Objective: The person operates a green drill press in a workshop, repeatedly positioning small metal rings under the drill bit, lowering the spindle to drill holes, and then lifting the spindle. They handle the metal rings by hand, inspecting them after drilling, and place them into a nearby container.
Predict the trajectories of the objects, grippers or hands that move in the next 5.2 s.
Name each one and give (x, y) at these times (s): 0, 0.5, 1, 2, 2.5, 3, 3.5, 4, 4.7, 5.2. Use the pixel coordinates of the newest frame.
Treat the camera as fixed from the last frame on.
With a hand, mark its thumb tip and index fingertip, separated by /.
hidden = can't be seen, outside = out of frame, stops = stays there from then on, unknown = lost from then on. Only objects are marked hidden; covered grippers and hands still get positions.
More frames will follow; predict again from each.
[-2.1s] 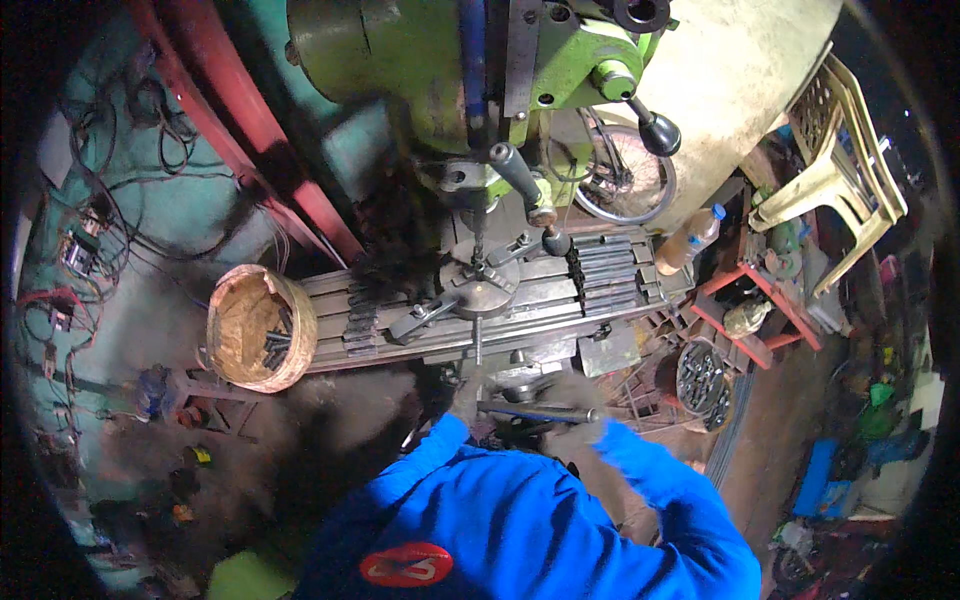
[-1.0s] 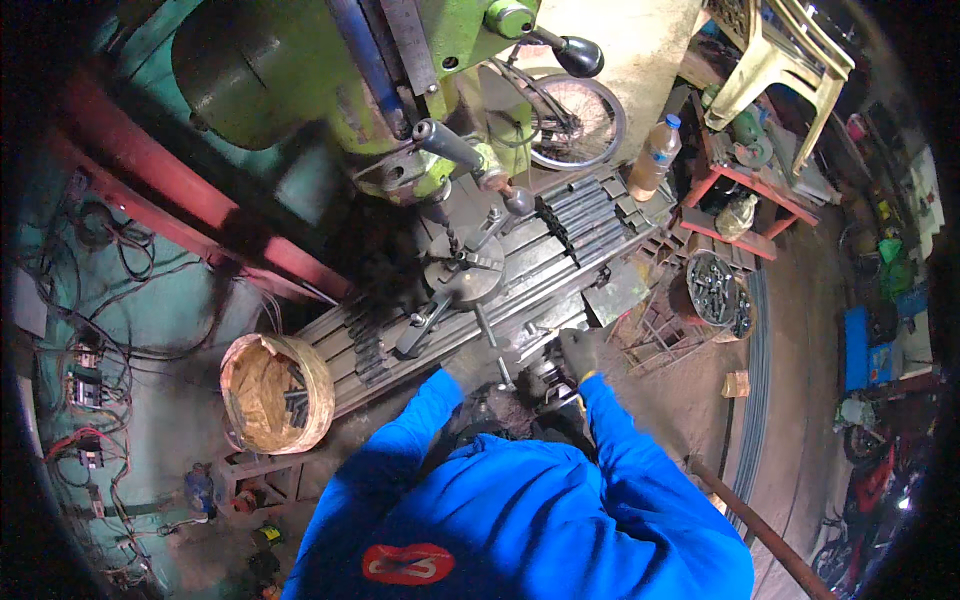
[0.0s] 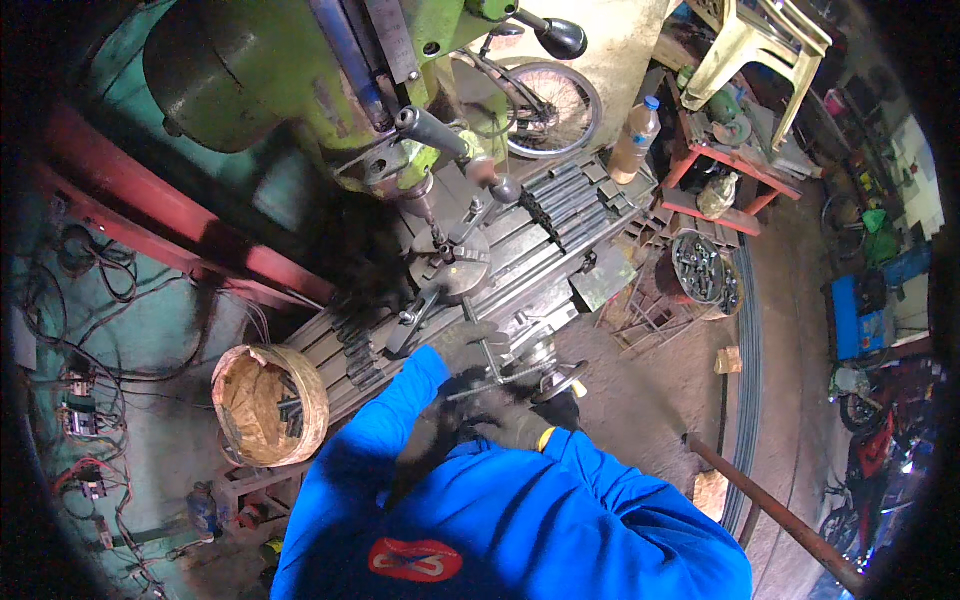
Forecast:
steel T-handle chuck key: (489, 352) (483, 349) (488, 344) (493, 350) (467, 319) stops
short hollow steel bushing: (446, 250) (446, 250) (439, 246) (465, 267) (471, 354) (498, 372) (492, 380) (475, 368) (457, 311) (440, 257)
left hand: (489, 342)/(496, 330) (487, 331)/(491, 326) (487, 320)/(490, 325) (476, 349)/(468, 344) (496, 360)/(482, 335) (521, 383)/(511, 355) (524, 391)/(509, 358) (503, 375)/(487, 356) (450, 386)/(448, 379) (442, 400)/(441, 393)
right hand: (489, 415)/(489, 385) (492, 407)/(484, 398) (447, 262)/(447, 243) (467, 275)/(475, 260) (510, 394)/(496, 354) (509, 404)/(485, 365) (520, 411)/(489, 387) (494, 408)/(481, 397) (470, 339)/(466, 329) (446, 268)/(441, 271)

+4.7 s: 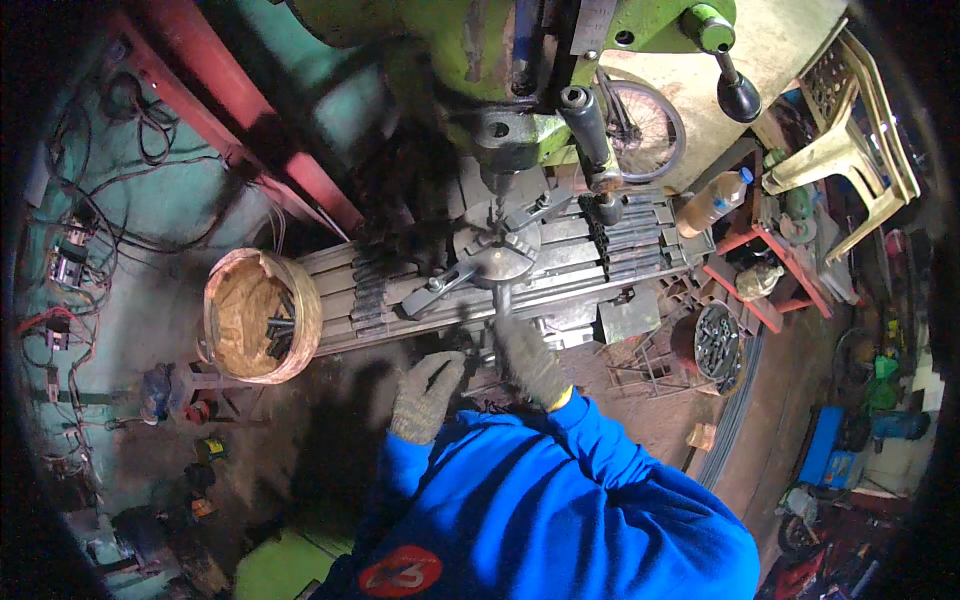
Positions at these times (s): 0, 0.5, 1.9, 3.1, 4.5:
short hollow steel bushing: (502, 300) (499, 236) (492, 243) (529, 416) (531, 415)
left hand: (459, 369)/(459, 359) (443, 377)/(444, 368) (460, 382)/(461, 373) (533, 438)/(536, 396) (549, 434)/(540, 405)
right hand: (499, 331)/(498, 318) (498, 248)/(490, 248) (483, 256)/(474, 254) (526, 441)/(526, 394) (515, 435)/(518, 384)

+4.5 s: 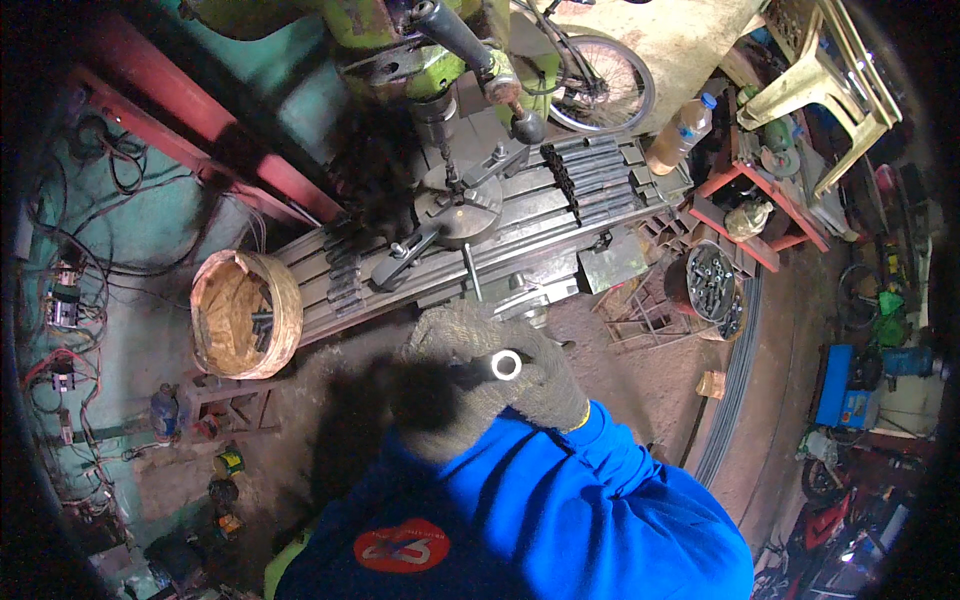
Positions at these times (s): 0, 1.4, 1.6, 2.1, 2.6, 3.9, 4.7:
short hollow steel bushing: (497, 366) (491, 360) (485, 351) (463, 335) (242, 328) (272, 330) hidden
left hand: (514, 382)/(502, 353) (475, 374)/(474, 347) (474, 370)/(472, 344) (445, 350)/(437, 331) (243, 335)/(243, 325) (271, 337)/(264, 330) (258, 328)/(251, 332)
right hand: (484, 390)/(483, 336) (484, 373)/(500, 342) (481, 370)/(501, 338) (480, 354)/(495, 328) (542, 292)/(537, 298) (527, 305)/(524, 313) (581, 198)/(598, 177)

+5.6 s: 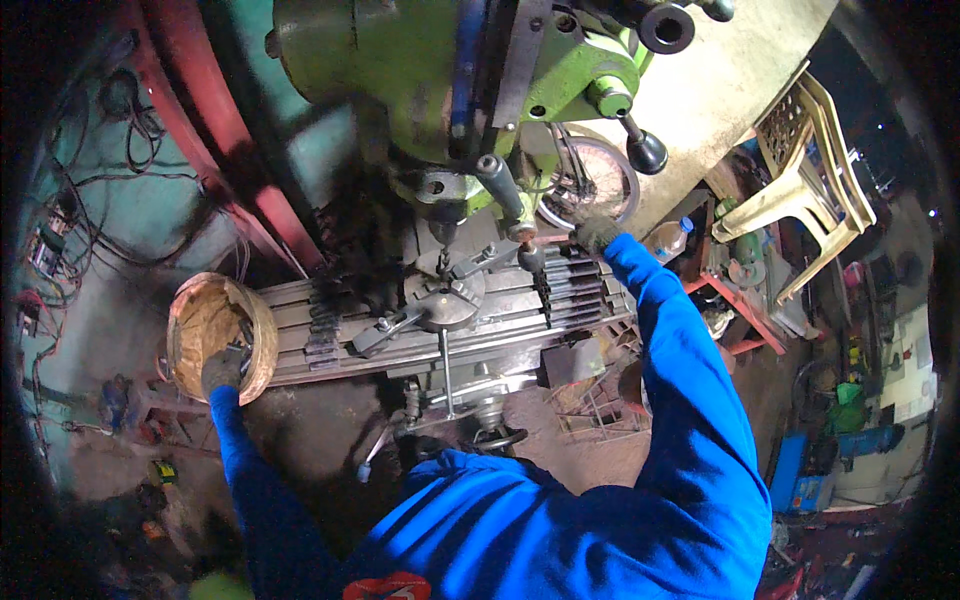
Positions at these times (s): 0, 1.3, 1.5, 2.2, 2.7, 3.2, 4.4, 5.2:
short dark steel cylinder: (558, 237) (498, 307) stops
right hand: (575, 238)/(576, 233) (514, 316)/(515, 314) (506, 318)/(514, 305) (610, 303)/(616, 302) (610, 297)/(617, 300) (618, 311)/(611, 302) (468, 347)/(460, 351) (467, 355)/(464, 353)

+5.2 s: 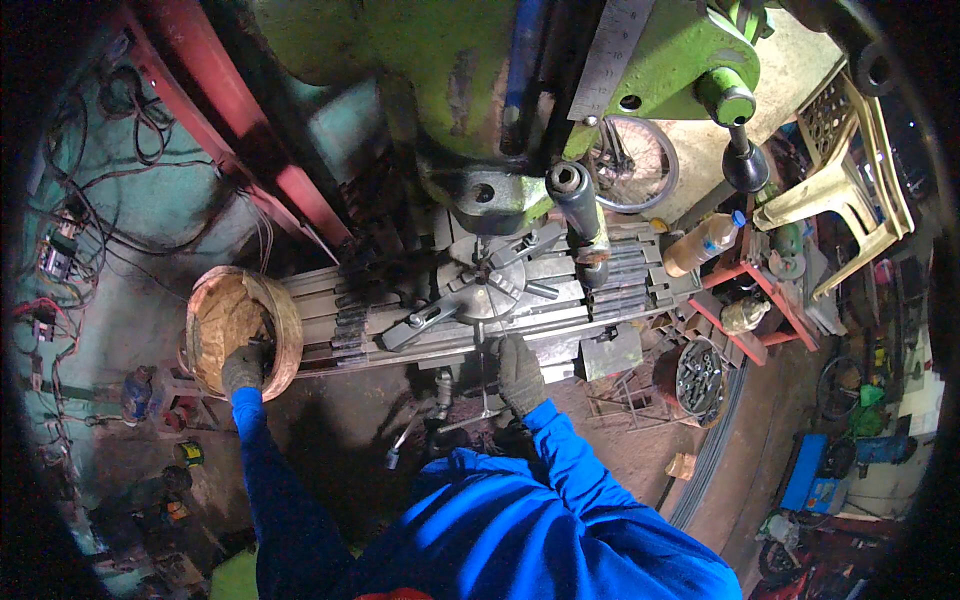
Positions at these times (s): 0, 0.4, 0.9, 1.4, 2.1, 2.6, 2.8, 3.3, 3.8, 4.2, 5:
thin metal wire: hidden hidden hidden hidden hidden hidden hidden hidden (585, 358) (492, 307) (490, 302)
right hand: (507, 349)/(504, 346) (505, 349)/(508, 339) (504, 348)/(509, 335) (509, 337)/(509, 334) (514, 342)/(513, 334) (607, 382)/(599, 380) (584, 368)/(579, 369) (595, 381)/(600, 382) (586, 366)/(571, 371) (502, 334)/(492, 338) (501, 346)/(498, 313)

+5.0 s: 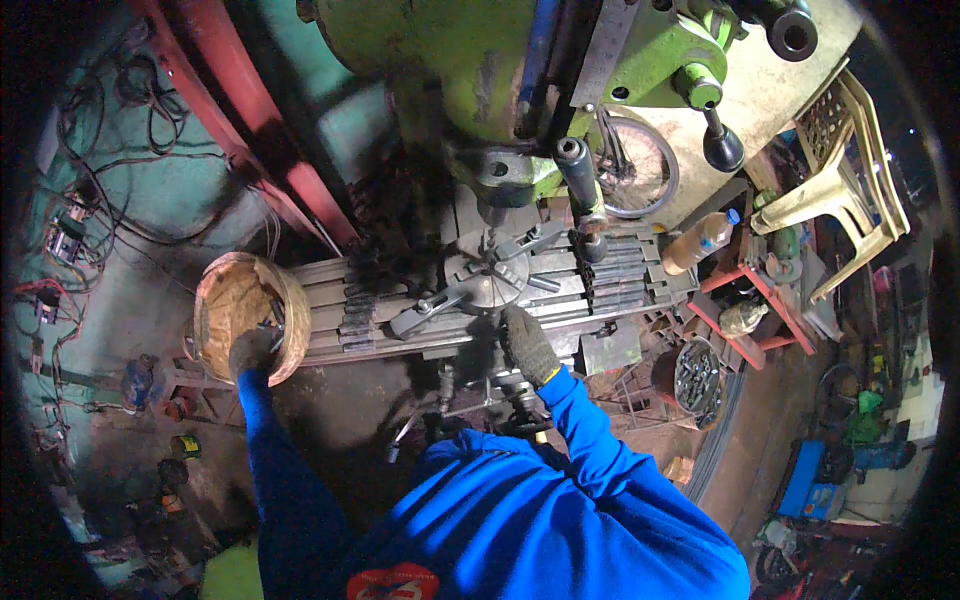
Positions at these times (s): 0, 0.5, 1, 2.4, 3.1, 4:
left hand: (277, 335)/(271, 337) (281, 333)/(268, 334) (260, 325)/(250, 325) (498, 359)/(487, 367) (493, 340)/(502, 355) (494, 338)/(504, 351)
right hand: (506, 337)/(505, 304) (499, 323)/(498, 301) (497, 322)/(503, 311) (568, 367)/(583, 362) (457, 419)/(471, 400) (460, 422)/(472, 397)

